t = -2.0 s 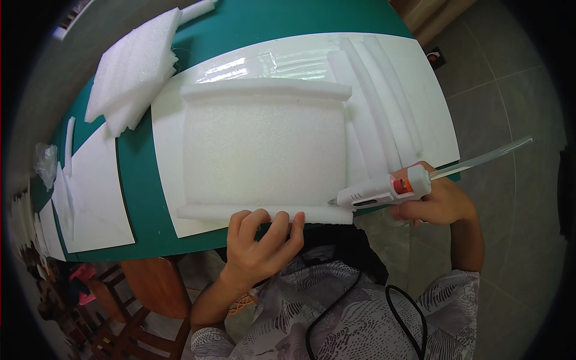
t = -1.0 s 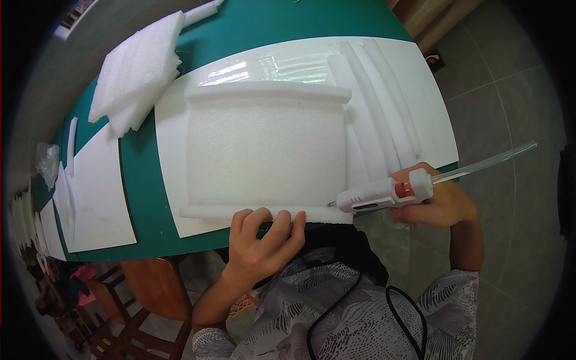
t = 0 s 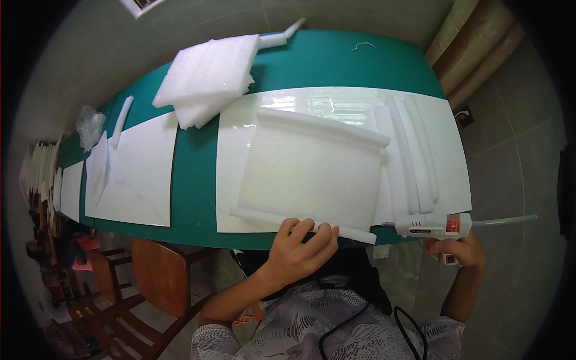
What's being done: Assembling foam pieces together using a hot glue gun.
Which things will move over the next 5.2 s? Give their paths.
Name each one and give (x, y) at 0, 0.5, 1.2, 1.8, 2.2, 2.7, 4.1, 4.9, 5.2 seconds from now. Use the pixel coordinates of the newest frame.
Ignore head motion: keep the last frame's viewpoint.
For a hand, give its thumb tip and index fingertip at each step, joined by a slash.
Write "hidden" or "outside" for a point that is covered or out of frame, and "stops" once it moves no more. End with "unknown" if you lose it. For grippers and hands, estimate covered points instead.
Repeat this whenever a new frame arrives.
white hot glue gun: (435, 226) (441, 234) (471, 217) (470, 213) stops
white foam sheet with raised edges: (311, 175) (309, 176) (307, 177) (307, 177) (307, 177) (307, 177) (306, 146) stops
left hand: (327, 236)/(332, 230) (324, 246)/(342, 237) (343, 251)/(348, 240) (312, 251)/(313, 250) (300, 250)/(300, 249) (281, 244)/(277, 237) (260, 164)/(239, 146) (242, 156)/(224, 138) (323, 226)/(323, 215)
right hand: (438, 246)/(429, 235) (442, 255)/(431, 242) (470, 231)/(455, 224) (471, 227)/(457, 214) (470, 226)/(456, 212) (469, 226)/(455, 217) (468, 225)/(453, 221) (468, 228)/(452, 227) (467, 227)/(451, 228)

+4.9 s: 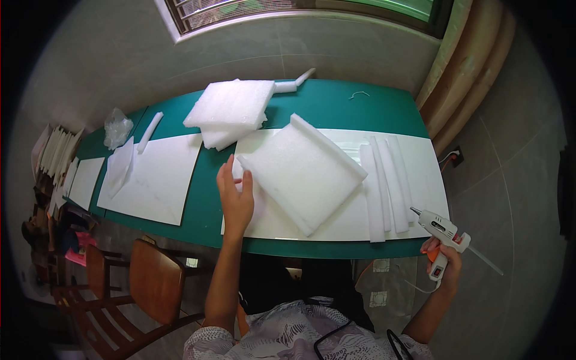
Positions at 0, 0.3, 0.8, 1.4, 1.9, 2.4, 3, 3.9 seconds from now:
long white foam strip: (383, 183) (383, 183) (383, 183) (383, 183) (383, 183) (378, 177) (303, 105) (298, 121)
left hand: (251, 175)/(238, 160) (309, 237)/(309, 225) (328, 202)/(330, 201) (303, 231)/(302, 226) (345, 204)/(357, 198) (372, 183)/(377, 183) (304, 105)/(314, 86) (305, 123)/(310, 117)

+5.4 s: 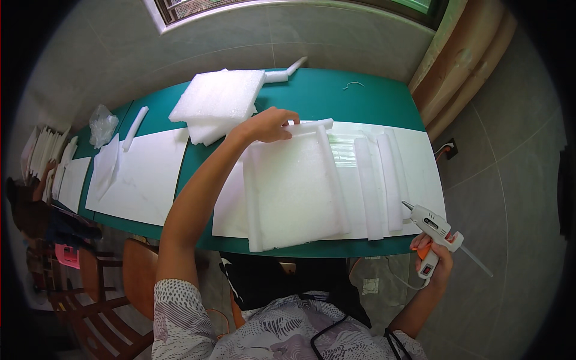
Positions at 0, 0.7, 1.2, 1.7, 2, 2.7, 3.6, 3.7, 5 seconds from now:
white hot glue gun: (436, 229) (434, 227) (424, 205) (398, 159) (392, 156) (372, 140) (367, 139) (366, 139) (358, 133)
long white foam strip: (284, 130) (289, 134) (295, 144) (294, 148) (295, 150) (293, 152) (292, 151) stops
left hand: (289, 136)/(296, 126) (301, 139)/(307, 127) (307, 147)/(312, 136) (305, 152)/(310, 141) (307, 155)/(318, 142) (308, 157)/(323, 143) (307, 156)/(323, 142) (307, 156)/(323, 143) (302, 153)/(319, 140)
right hand: (437, 243)/(421, 244) (434, 242)/(419, 240) (423, 224)/(414, 203) (397, 175)/(391, 165) (392, 171)/(386, 164) (372, 155)/(374, 152) (367, 150)/(374, 159) (366, 149)/(373, 159) (358, 144)/(366, 153)

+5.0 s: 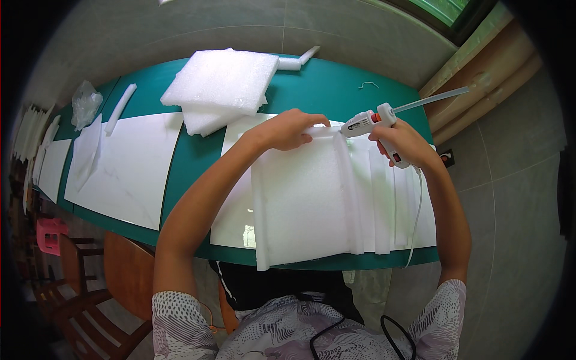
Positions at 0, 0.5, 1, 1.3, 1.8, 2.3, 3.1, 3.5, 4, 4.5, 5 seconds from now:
white hot glue gun: (371, 123) (374, 118) (370, 118) (367, 119) (379, 127) (369, 126) (391, 156) (393, 155) (389, 156) (387, 155) (383, 135)
left hand: (308, 140)/(325, 127) (305, 137)/(321, 125) (305, 136)/(320, 125) (305, 136)/(321, 125) (305, 135)/(321, 124) (303, 136)/(320, 125) (301, 136)/(322, 123) (302, 137)/(317, 122) (334, 139)/(326, 125) stops
right hand: (372, 133)/(376, 143) (376, 128)/(379, 136) (371, 129)/(373, 136) (369, 131)/(371, 139) (380, 138)/(377, 140) (370, 137)/(368, 139) (389, 169)/(383, 164) (391, 168)/(384, 163) (387, 169)/(380, 164) (386, 166)/(378, 165) (385, 146)/(377, 146)

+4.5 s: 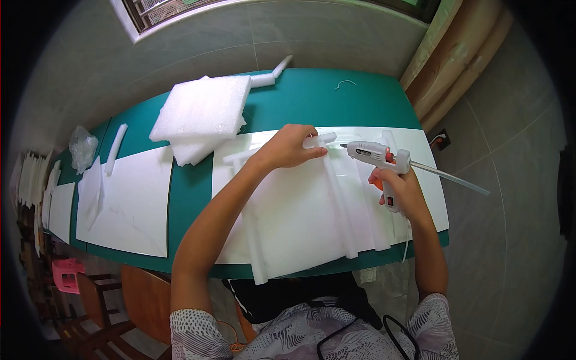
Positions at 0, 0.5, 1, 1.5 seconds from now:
white hot glue gun: (378, 157) (371, 137) (356, 126) (352, 126)
right hand: (377, 170)/(371, 169) (373, 150)/(367, 150) (360, 138)/(358, 136) (355, 138)/(354, 140)

